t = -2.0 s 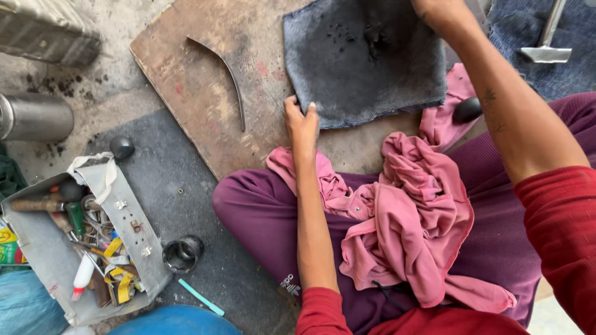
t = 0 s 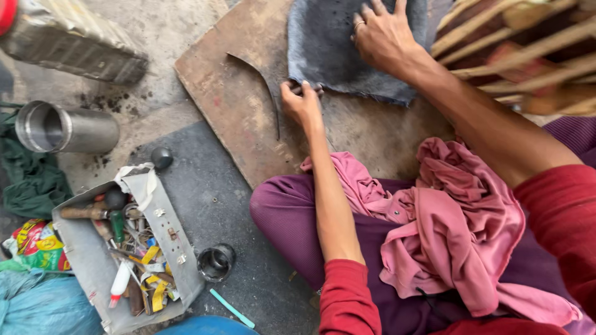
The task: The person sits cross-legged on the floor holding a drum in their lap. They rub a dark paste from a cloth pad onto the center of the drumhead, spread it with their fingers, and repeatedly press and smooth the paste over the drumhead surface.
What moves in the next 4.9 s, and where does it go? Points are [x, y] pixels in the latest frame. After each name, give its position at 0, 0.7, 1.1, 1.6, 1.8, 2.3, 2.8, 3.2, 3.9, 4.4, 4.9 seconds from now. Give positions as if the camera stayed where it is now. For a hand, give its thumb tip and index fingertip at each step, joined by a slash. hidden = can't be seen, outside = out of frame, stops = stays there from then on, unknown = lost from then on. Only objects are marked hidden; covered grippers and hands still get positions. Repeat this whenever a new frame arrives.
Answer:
tabla drum with leather lacing: [521, 54] [575, 32] [567, 14] [463, 132] [466, 131] [473, 128] [468, 127] [461, 129] [551, 137] [459, 139] [442, 140]
denim cloth pad with dark paste: [356, 39] [349, 18] stops
left hand: [303, 77]/[296, 75] [308, 51]/[297, 46] [440, 32]/[446, 10] [353, 122]/[366, 114] [361, 129]/[370, 114] [369, 135]/[372, 110] [363, 131]/[369, 110] [360, 133]/[368, 106] [549, 165]/[496, 82] outside outside/[595, 72]
right hand: [345, 29]/[345, 1] outside outside [517, 103]/[492, 103] [543, 100]/[511, 94] outside/[591, 153] outside outside outside [496, 47]/[450, 37] [452, 48]/[425, 63]

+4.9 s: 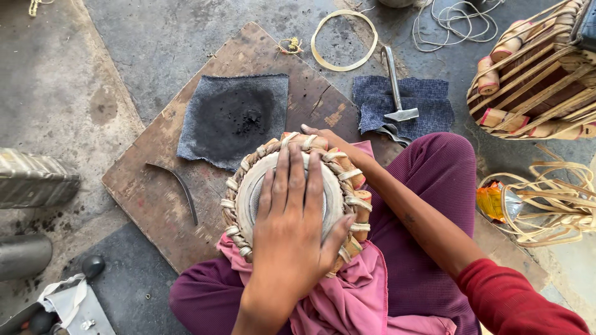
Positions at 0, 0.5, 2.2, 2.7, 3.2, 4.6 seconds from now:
tabla drum with leather lacing: [296, 205] [282, 209] [297, 205] [298, 195] hidden [280, 201]
denim cloth pad with dark paste: [235, 118] [235, 118] [263, 104] [268, 110] stops
left hand: [350, 219]/[310, 157] [296, 230]/[276, 174] [322, 235]/[307, 205] [312, 205]/[310, 198] unknown
right hand: [306, 132]/[294, 144] [322, 157]/[311, 152] [294, 65]/[294, 58] [358, 38]/[357, 28] [370, 45]/[367, 31] [286, 115]/[287, 101]

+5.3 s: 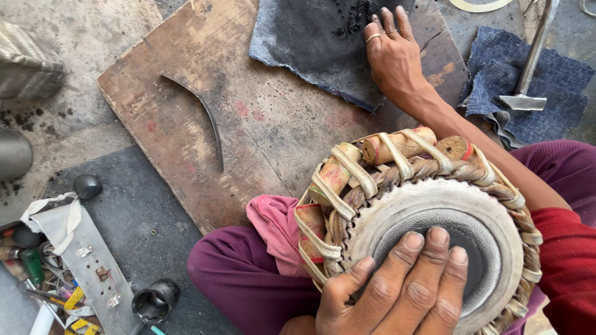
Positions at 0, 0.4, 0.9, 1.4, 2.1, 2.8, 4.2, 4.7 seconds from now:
tabla drum with leather lacing: [417, 237] [422, 239] [422, 236] [421, 243] [425, 242] [424, 249] [427, 254] [429, 255]
left hand: [449, 274]/[455, 252] [452, 298]/[454, 249] [454, 283]/[455, 252] [452, 298]/[455, 251] [459, 322]/[451, 247] [459, 318]/[456, 253] stops
right hand: [375, 37]/[376, 27] [388, 42]/[378, 28] [362, 34]/[362, 27] [349, 73]/[358, 48] [345, 53]/[364, 21] [345, 83]/[352, 55] [368, 43]/[359, 30] [351, 57]/[355, 46]

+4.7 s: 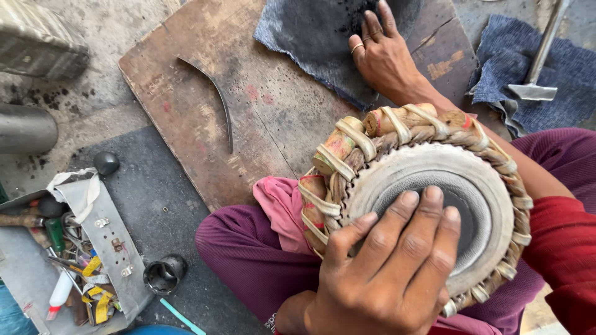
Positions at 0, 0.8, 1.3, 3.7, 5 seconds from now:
tabla drum with leather lacing: [416, 209] [419, 212] [419, 211] [419, 211] [420, 225]
denim cloth pad with dark paste: [331, 28] [331, 28] [331, 28] hidden [326, 89]
left hand: [439, 261]/[445, 208] [446, 270]/[449, 210] [442, 268]/[450, 209] [444, 266]/[447, 210] [356, 214]/[352, 130]
right hand: [359, 43]/[364, 32] [360, 45]/[358, 33] [379, 30]/[369, 20] unknown

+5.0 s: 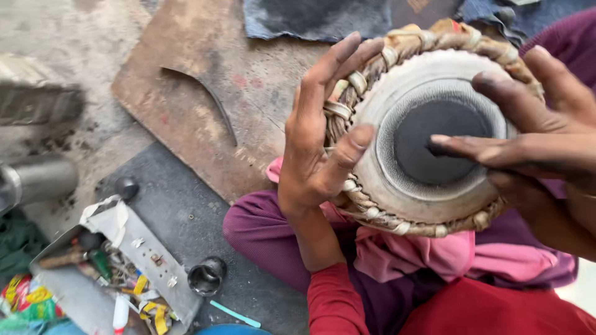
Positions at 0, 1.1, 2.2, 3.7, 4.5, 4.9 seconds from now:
left hand: [365, 136]/[340, 57] [365, 131]/[359, 83] [377, 140]/[367, 91] [378, 149]/[367, 97] [375, 152]/[368, 97] [370, 146]/[362, 99]
right hand: [484, 149]/[467, 126] [486, 162]/[466, 138] [512, 174]/[475, 151] [499, 184]/[468, 172] [479, 162]/[460, 145] [472, 165]/[440, 144]

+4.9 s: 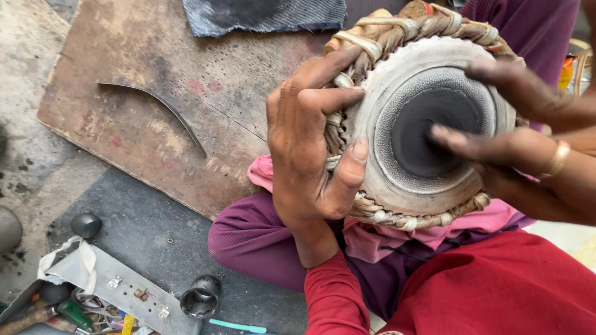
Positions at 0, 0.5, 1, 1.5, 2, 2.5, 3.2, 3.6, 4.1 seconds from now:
right hand: [462, 144]/[433, 129] [483, 178]/[463, 160] [480, 151]/[459, 137] [474, 158]/[440, 141] [466, 182]/[447, 150] [464, 190]/[451, 161] [452, 181]/[447, 162] [473, 148]/[466, 129] [461, 171]/[439, 149]

